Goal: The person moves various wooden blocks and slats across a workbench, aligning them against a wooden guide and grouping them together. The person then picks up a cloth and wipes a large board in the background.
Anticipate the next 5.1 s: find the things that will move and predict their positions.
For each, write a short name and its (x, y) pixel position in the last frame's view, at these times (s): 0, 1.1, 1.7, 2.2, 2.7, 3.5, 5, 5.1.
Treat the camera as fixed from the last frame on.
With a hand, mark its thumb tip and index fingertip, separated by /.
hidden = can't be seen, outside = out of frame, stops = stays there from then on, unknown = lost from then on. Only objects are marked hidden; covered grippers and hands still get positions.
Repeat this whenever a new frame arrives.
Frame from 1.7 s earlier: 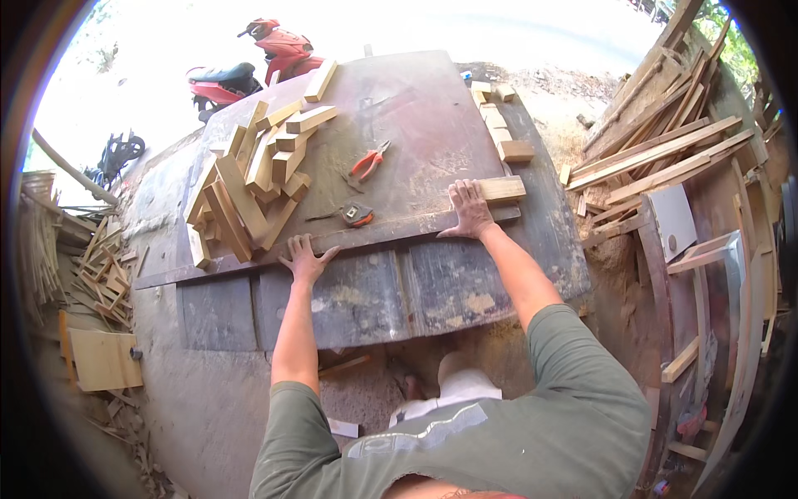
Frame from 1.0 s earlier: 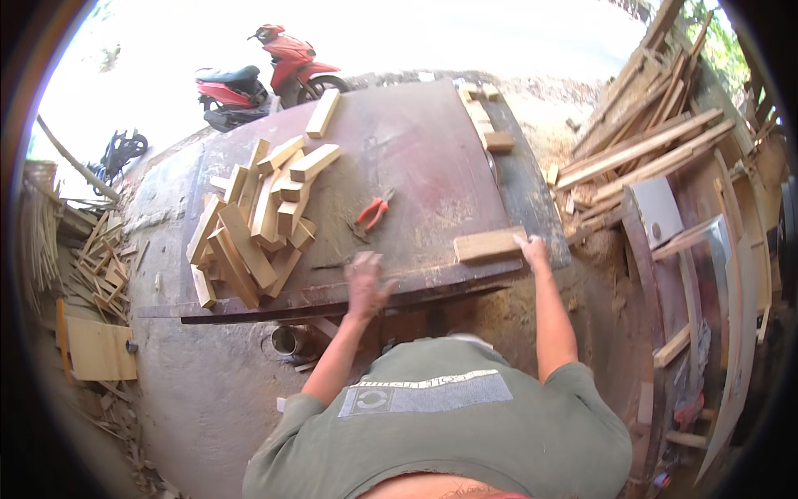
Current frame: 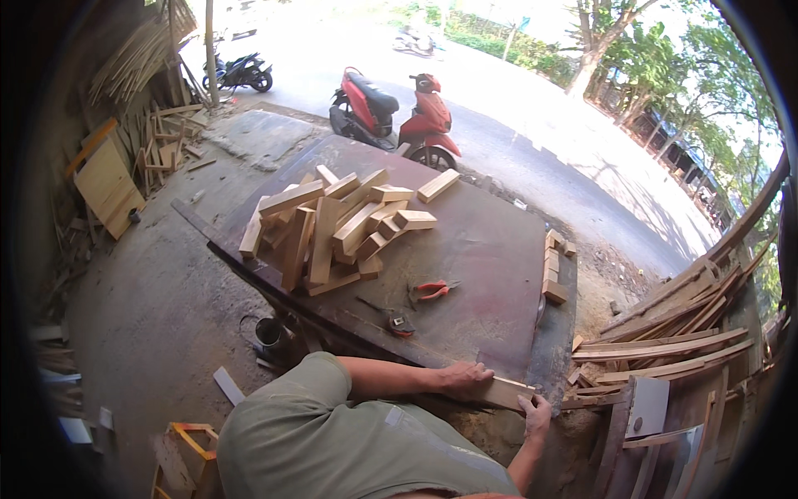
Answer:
sliding saw table top with wooden guide: (399, 268) (399, 268) (421, 285) (426, 280) (426, 282) (409, 304) (420, 278) (408, 281)
wooden block: (499, 392) (505, 376) (502, 376) (506, 374) (505, 373) (519, 398) (480, 354) (494, 374)
left hand: (472, 393)/(485, 376) (421, 326)/(416, 321) (365, 358)/(356, 326) (372, 356)/(361, 321) (372, 349)/(360, 318) (376, 373)/(357, 351) (392, 378)/(395, 338) (362, 365)/(347, 322)
right hand: (520, 399)/(522, 394) (502, 385)/(503, 362) (457, 401)/(483, 362) (456, 392)/(488, 360) (455, 386)/(487, 356) (508, 408)/(518, 379) (469, 365)/(484, 344) (474, 374)/(488, 348)

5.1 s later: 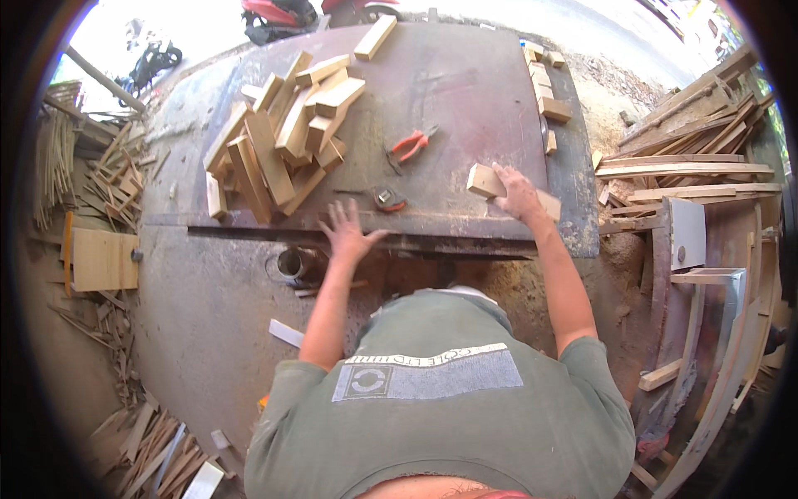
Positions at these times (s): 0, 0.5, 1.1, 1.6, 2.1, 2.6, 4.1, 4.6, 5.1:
sliding saw table top with wooden guide: (387, 131) (391, 136) (388, 134) (386, 136) (388, 136) (392, 119) (371, 135) (386, 125) (386, 125)
wooden block: (512, 192) (530, 207) (537, 207) (532, 209) (525, 208) (528, 192) (523, 191) hidden hidden
wooden block: (339, 96) (339, 96) (339, 96) (339, 96) (339, 96) (339, 96) (339, 96) (342, 93) (448, 167)
left hand: (384, 231)/(351, 200) (371, 231)/(346, 204) (373, 230)/(347, 204) (372, 229)/(346, 203) (372, 233)/(346, 205) (378, 224)/(352, 195) (376, 219)/(351, 201) (343, 107)/(327, 92) (402, 196)/(414, 191)
right hand: (491, 199)/(496, 165) (511, 216)/(512, 194) (517, 212)/(509, 185) (508, 217)/(506, 188) (477, 242)/(494, 194) (474, 226)/(497, 179) (514, 199)/(528, 176) (539, 362)/(546, 364) (495, 198)/(486, 191)

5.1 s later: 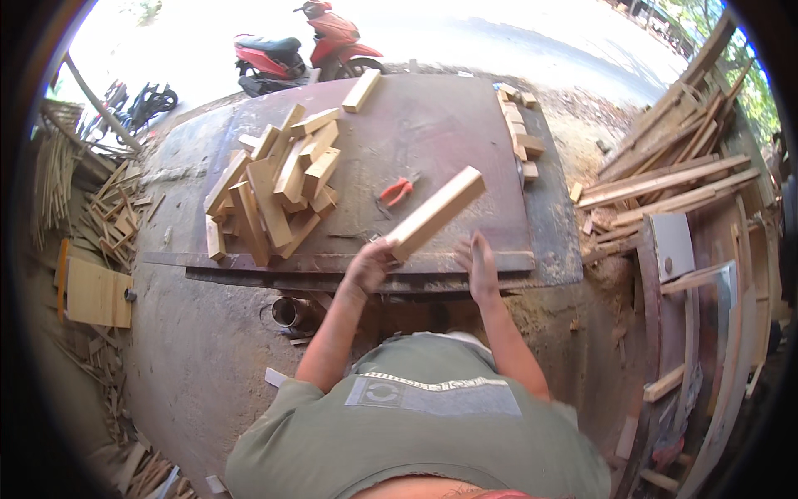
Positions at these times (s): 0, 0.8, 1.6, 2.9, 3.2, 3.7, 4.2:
sliding saw table top with wooden guide: (380, 175) (370, 185) (381, 181) (369, 142) (369, 171) (368, 161) (368, 161)
wooden block: (434, 215) (521, 242) (519, 242) (502, 191) (509, 220) hidden hidden
wooden block: (320, 171) (320, 171) (320, 171) (320, 171) (320, 171) (325, 154) (439, 232)
left hand: (391, 241)/(402, 237) (366, 274)/(341, 248) (369, 274)/(345, 246) (376, 211)/(349, 200) (369, 244)/(345, 235) (325, 160)/(306, 156) (408, 209)/(405, 220)
right hand: (477, 238)/(470, 234) (503, 252)/(498, 230) (468, 274)/(487, 228) (472, 210)/(482, 177) (503, 228)/(503, 197) (532, 392)/(541, 383) (456, 257)/(466, 209)

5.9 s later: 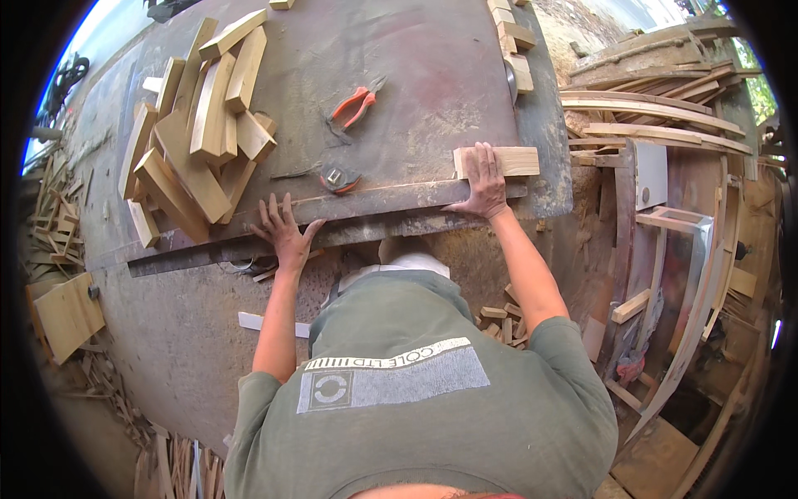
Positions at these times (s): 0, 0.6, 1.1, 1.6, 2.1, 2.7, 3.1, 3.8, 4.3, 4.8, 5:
sliding saw table top with wooden guide: (337, 94) (330, 86) (323, 81) (300, 84) (308, 154) (316, 143) (316, 143) (326, 142) (326, 147) (325, 146) (324, 109)
wooden block: (496, 162) (482, 176) (485, 181) (500, 202) (515, 249) hidden hidden hidden hidden hidden hidden
wooden block: (233, 34) (233, 34) (233, 34) (233, 34) (233, 34) (231, 63) (349, 135) (517, 213) (504, 222) (503, 220) (503, 186)
left hand: (322, 222)/(286, 195) (319, 206)/(285, 183) (315, 200)/(281, 180) (311, 194)/(270, 176) (327, 271)/(295, 261) (215, 69)/(201, 77) (270, 150)/(281, 150) (319, 267)/(283, 239) (323, 272)/(284, 241) (331, 275)/(282, 246) (323, 238)/(276, 209)
right hand: (445, 206)/(471, 149) (439, 193)/(465, 142) (434, 187)/(461, 136) (433, 187)/(456, 135) (491, 232)/(495, 195) (522, 350)/(533, 339) (495, 264)/(518, 230) (505, 215)/(492, 186) (482, 230)/(473, 199) (447, 256)/(469, 203) (443, 226)/(466, 169)

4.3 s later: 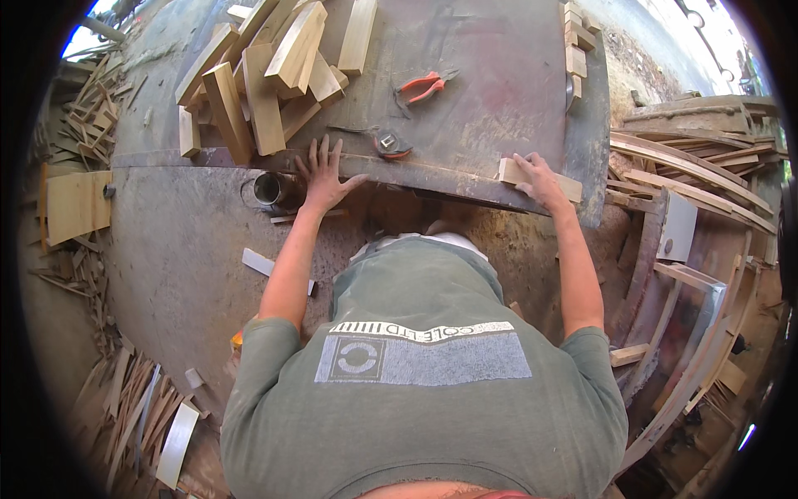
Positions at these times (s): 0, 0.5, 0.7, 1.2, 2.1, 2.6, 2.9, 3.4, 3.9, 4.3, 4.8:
sliding saw table top with wooden guide: (399, 75) (398, 73) (405, 44) (419, 4) (392, 54) (394, 79) (394, 79) (394, 79) (394, 79) (399, 85) (402, 90)
wooden block: (540, 180) (539, 170) (546, 139) (555, 85) (542, 159) hidden hidden hidden hidden hidden hidden
wooden block: (358, 34) (358, 34) (358, 34) (358, 34) (358, 34) (360, 24) (400, 37) (515, 155) (556, 187) (542, 201) (536, 191)
left hand: (363, 179)/(338, 141) (369, 183)/(334, 143) (373, 150)/(340, 112) (382, 95)/(354, 65) (368, 152)/(343, 138) (369, 61)/(341, 50) (381, 51)/(388, 61) (463, 177)/(463, 135) (368, 191)/(350, 155) (358, 199)/(335, 161) (360, 207)/(335, 168)
right hand: (519, 187)/(517, 156) (480, 202)/(513, 156) (484, 173)/(517, 127) (491, 118)/(521, 75) (522, 167)/(533, 138) (515, 343)/(527, 340) (519, 293)/(530, 295) (474, 138)/(487, 114) (531, 188)/(531, 158) (520, 205)/(523, 177) (476, 221)/(511, 179)

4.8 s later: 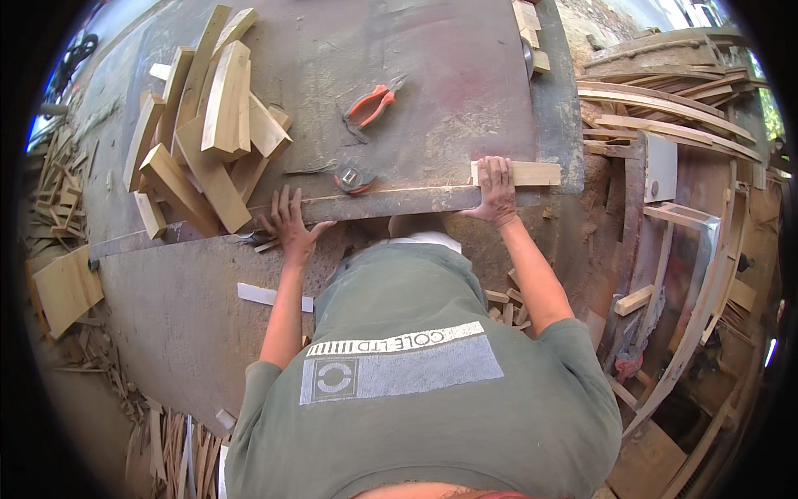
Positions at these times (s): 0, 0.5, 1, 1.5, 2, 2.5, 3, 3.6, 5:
sliding saw table top with wooden guide: (349, 94) (350, 11) outside (331, 9) (344, 46) (344, 46) (344, 46) (345, 106) (349, 26)
wooden block: (516, 173) (512, 87) (502, 57) (503, 91) (537, 285) hidden hidden hidden hidden
wooden block: outside outside outside outside outside outside (438, 57) (523, 172) (520, 102)
left hand: (334, 223)/(298, 189) (327, 124)/(293, 96) (326, 91)/(294, 68) (321, 118)/(293, 108) (339, 60)/(314, 53) outside (364, 95)/(372, 104) (351, 211)/(327, 194) (325, 143)/(291, 113)
right hand: (456, 210)/(483, 160) (454, 122)/(477, 72) (450, 89)/(472, 41) (473, 115)/(473, 73) (535, 290)/(548, 273) (532, 256)/(540, 247) (508, 175)/(530, 135) (505, 172)/(496, 135) (450, 139)/(480, 87)

